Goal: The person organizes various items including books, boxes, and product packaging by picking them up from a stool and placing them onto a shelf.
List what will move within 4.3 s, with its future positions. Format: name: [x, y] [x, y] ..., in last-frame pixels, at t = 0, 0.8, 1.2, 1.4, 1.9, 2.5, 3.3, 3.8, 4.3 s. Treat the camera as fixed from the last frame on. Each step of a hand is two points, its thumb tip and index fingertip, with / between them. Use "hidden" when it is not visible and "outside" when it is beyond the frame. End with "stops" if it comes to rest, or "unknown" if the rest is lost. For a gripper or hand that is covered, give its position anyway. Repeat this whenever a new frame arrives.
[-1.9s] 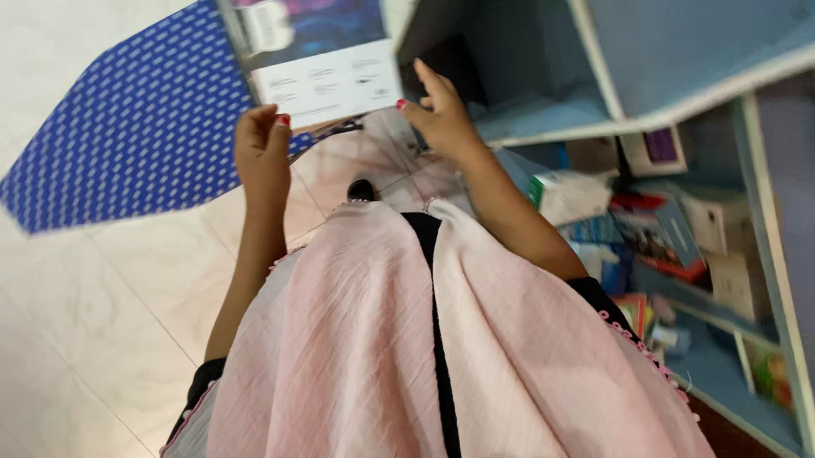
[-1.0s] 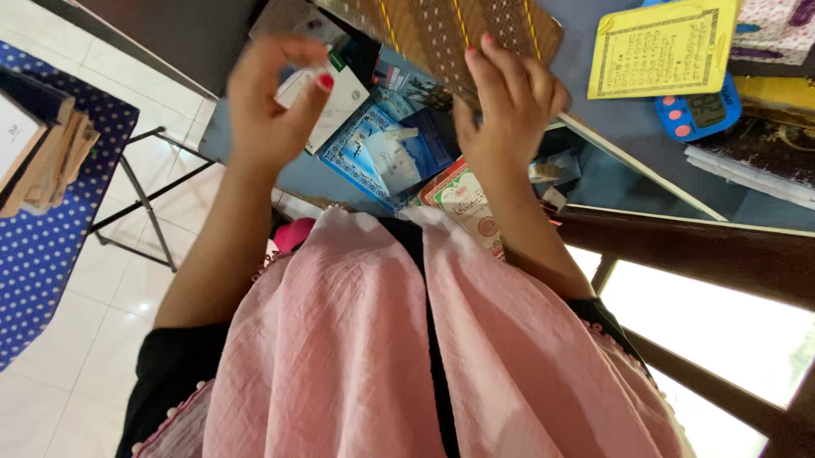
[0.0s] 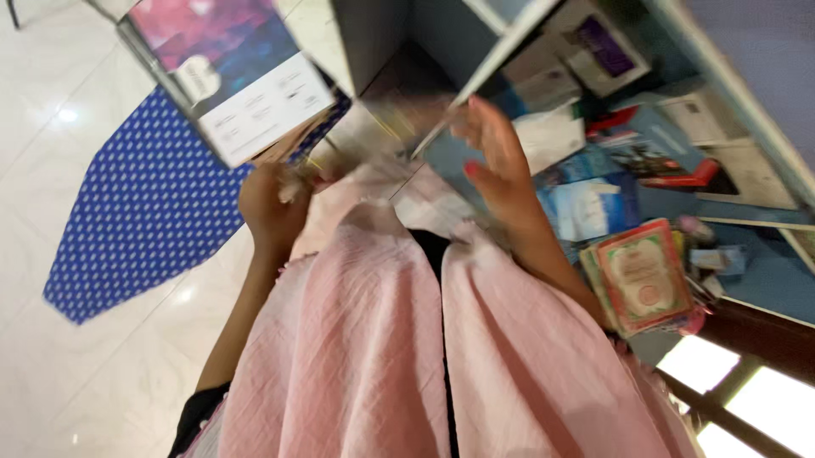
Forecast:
brown and gold patterned notebook: [363, 140] [197, 43] [210, 52] [209, 49] [250, 125] stops
left hand: [314, 174]/[293, 169] [231, 118]/[186, 94] [244, 105]/[198, 75] [262, 105]/[221, 70] [436, 174]/[439, 164] [576, 247]/[580, 238] [543, 201]/[547, 196] [530, 188]/[524, 165] [541, 215]/[540, 193]
right hand: [470, 166]/[469, 112] [399, 151]/[396, 140] [434, 170]/[433, 161] [442, 178]/[441, 169] [525, 217]/[522, 208] [656, 320]/[663, 325] [658, 317]/[662, 328] [613, 256]/[662, 249] [642, 280]/[680, 283]

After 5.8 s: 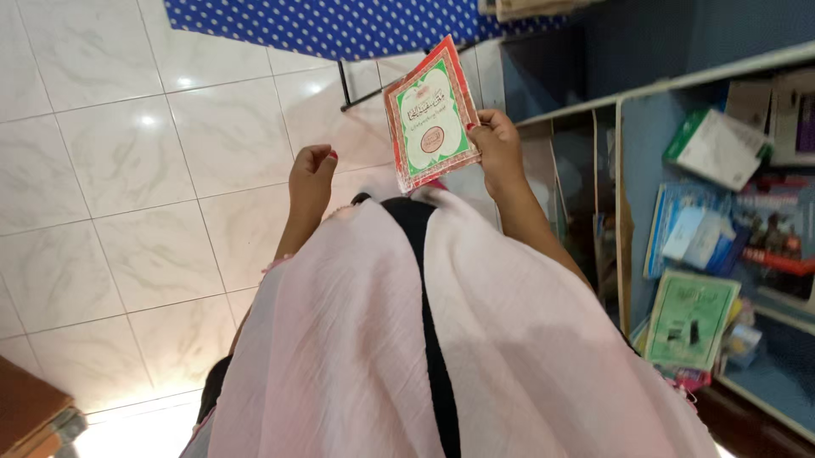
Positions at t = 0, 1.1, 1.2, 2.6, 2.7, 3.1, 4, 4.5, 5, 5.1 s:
red-bordered booklet: [432, 117] outside outside [449, 12] stops
mint green booklet with black markings: [689, 321] [689, 321] [689, 321] [689, 321] [680, 314] [688, 318] [668, 248] [453, 70] outside outside
left hand: [332, 157]/[331, 149] [288, 23]/[286, 20] [292, 16]/[289, 10] [613, 256]/[615, 249] [626, 253]/[627, 249] [668, 259]/[670, 255] [632, 246]/[643, 229] [406, 68]/[374, 26] [326, 52]/[313, 34] [355, 62]/[347, 44]
right hand: [474, 130]/[469, 119] [426, 14]/outside [425, 31]/[437, 15] [626, 349]/[629, 348] [633, 342]/[634, 357] [644, 349]/[626, 354] [630, 308]/[647, 289] [483, 109]/[480, 103] outside/[450, 2] [467, 29]/[459, 33]

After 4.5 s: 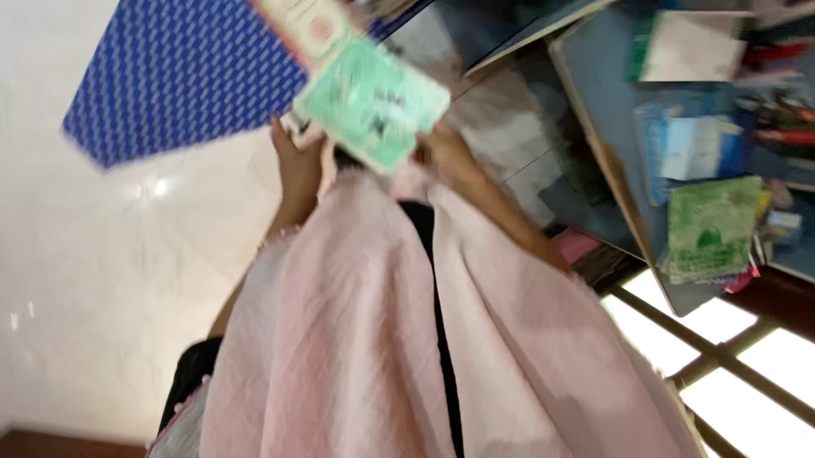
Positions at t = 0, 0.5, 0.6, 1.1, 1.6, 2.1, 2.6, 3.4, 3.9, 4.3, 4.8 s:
mint green booklet with black markings: [372, 102] [311, 14] [299, 3] [299, 3] [299, 3] [299, 3] [299, 3] [299, 3] [299, 3] [299, 3] hidden
green booklet with dome picture: [711, 229] [711, 229] [711, 229] [711, 229] [711, 229] [715, 233] [692, 225] [629, 225] [458, 154] [305, 55] [293, 2]
left hand: [322, 134]/[274, 109] [243, 157]/[225, 139] [274, 150]/[260, 131] [520, 167]/[522, 141] [615, 240]/[612, 222] [620, 209]/[616, 196] [621, 225]/[614, 212] [631, 242]/[623, 234] [445, 173]/[447, 170] [238, 102]/[237, 94] [177, 127]/[188, 120]
right hand: [416, 131]/[411, 124] [343, 26]/[340, 28] [367, 50]/[364, 53] [597, 218]/[591, 211] [637, 304]/[631, 298] [674, 259]/[711, 284] [664, 273]/[652, 280] [632, 283]/[617, 269] [512, 193]/[506, 186] [360, 101]/[357, 95] [332, 20]/[332, 13]

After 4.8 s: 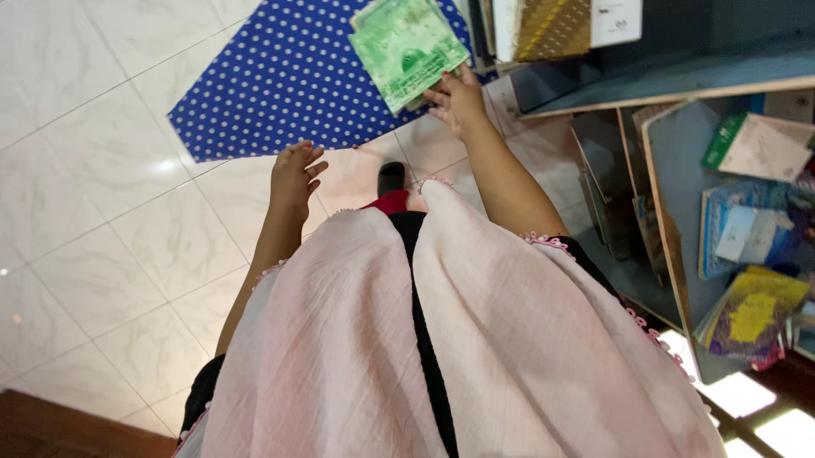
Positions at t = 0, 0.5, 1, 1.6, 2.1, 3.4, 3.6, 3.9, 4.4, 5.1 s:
green booklet with dome picture: [407, 51] [425, 64] stops
yellow and purple booklet: [754, 316] [754, 316] [754, 316] [754, 316] [746, 313] [652, 225] [566, 172] [427, 108] [392, 44] [394, 50]
left hand: [307, 150]/[310, 143] [480, 162]/[481, 149] [605, 268]/[601, 255] [670, 300]/[671, 291] [691, 287]/[684, 277] [614, 219]/[618, 223] [539, 177]/[546, 169] [364, 119]/[366, 112] [296, 141]/[303, 133] [570, 187]/[569, 178]
right hand: [446, 76]/[444, 69] [553, 197]/[540, 188] [643, 339]/[630, 328] [673, 362]/[666, 355] [694, 341]/[685, 339] [659, 289]/[658, 277] [591, 229]/[590, 223] [488, 150]/[484, 140] [438, 72]/[439, 59] [623, 245]/[615, 237]

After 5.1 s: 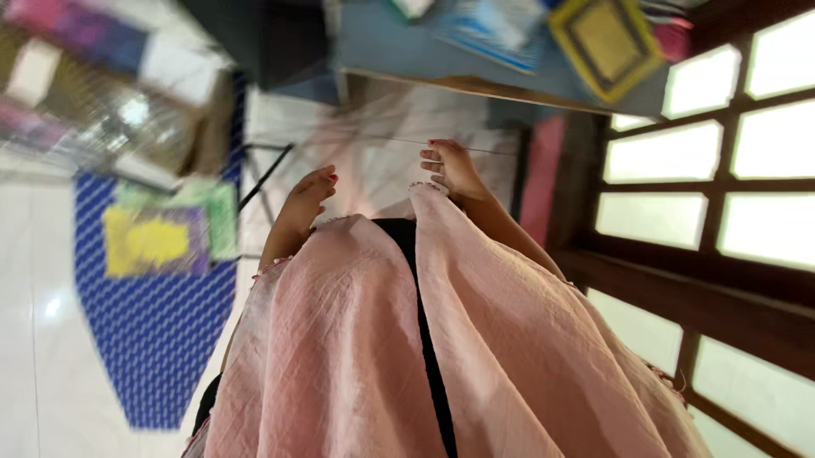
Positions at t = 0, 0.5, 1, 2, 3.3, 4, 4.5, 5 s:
yellow booklet with dark ornate frame: [606, 41] [606, 41] [601, 28] outside [206, 286] [151, 224] stops
left hand: [327, 182]/[331, 169] [509, 125]/[506, 121] [558, 54]/[554, 56] [506, 132]/[500, 124] [270, 425]/[262, 411] [160, 369]/[163, 354] [253, 332]/[248, 312] [389, 260]/[379, 239]
right hand: [434, 144]/[429, 142] [593, 163]/[587, 160] [604, 73]/[656, 39] outside [242, 270]/[242, 273] [211, 211]/[214, 207] [338, 245]/[338, 243] [447, 209]/[440, 205]

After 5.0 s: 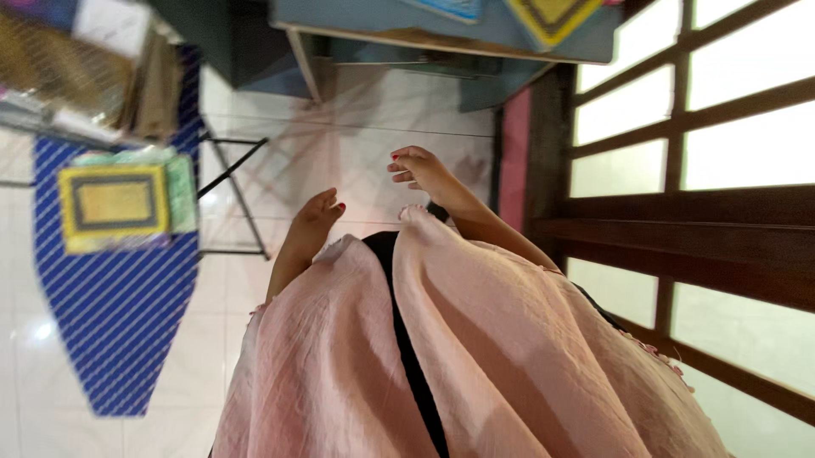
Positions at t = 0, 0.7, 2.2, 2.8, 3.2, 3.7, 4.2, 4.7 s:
yellow booklet with dark ornate frame: [554, 13] [554, 13] outside [341, 178] [214, 314] [106, 213] [78, 204] [97, 203]
left hand: [340, 207]/[333, 191] [516, 77]/[507, 76] [499, 82]/[496, 83] [369, 224]/[354, 211] [268, 331]/[260, 322] [154, 341]/[149, 329] [106, 349]/[115, 341] [142, 288]/[142, 273]
right hand: [400, 158]/[395, 158] [601, 101]/[591, 102] outside [373, 150]/[366, 151] [260, 288]/[254, 288] [144, 197]/[139, 194] [113, 196]/[115, 194] [165, 183]/[170, 188]

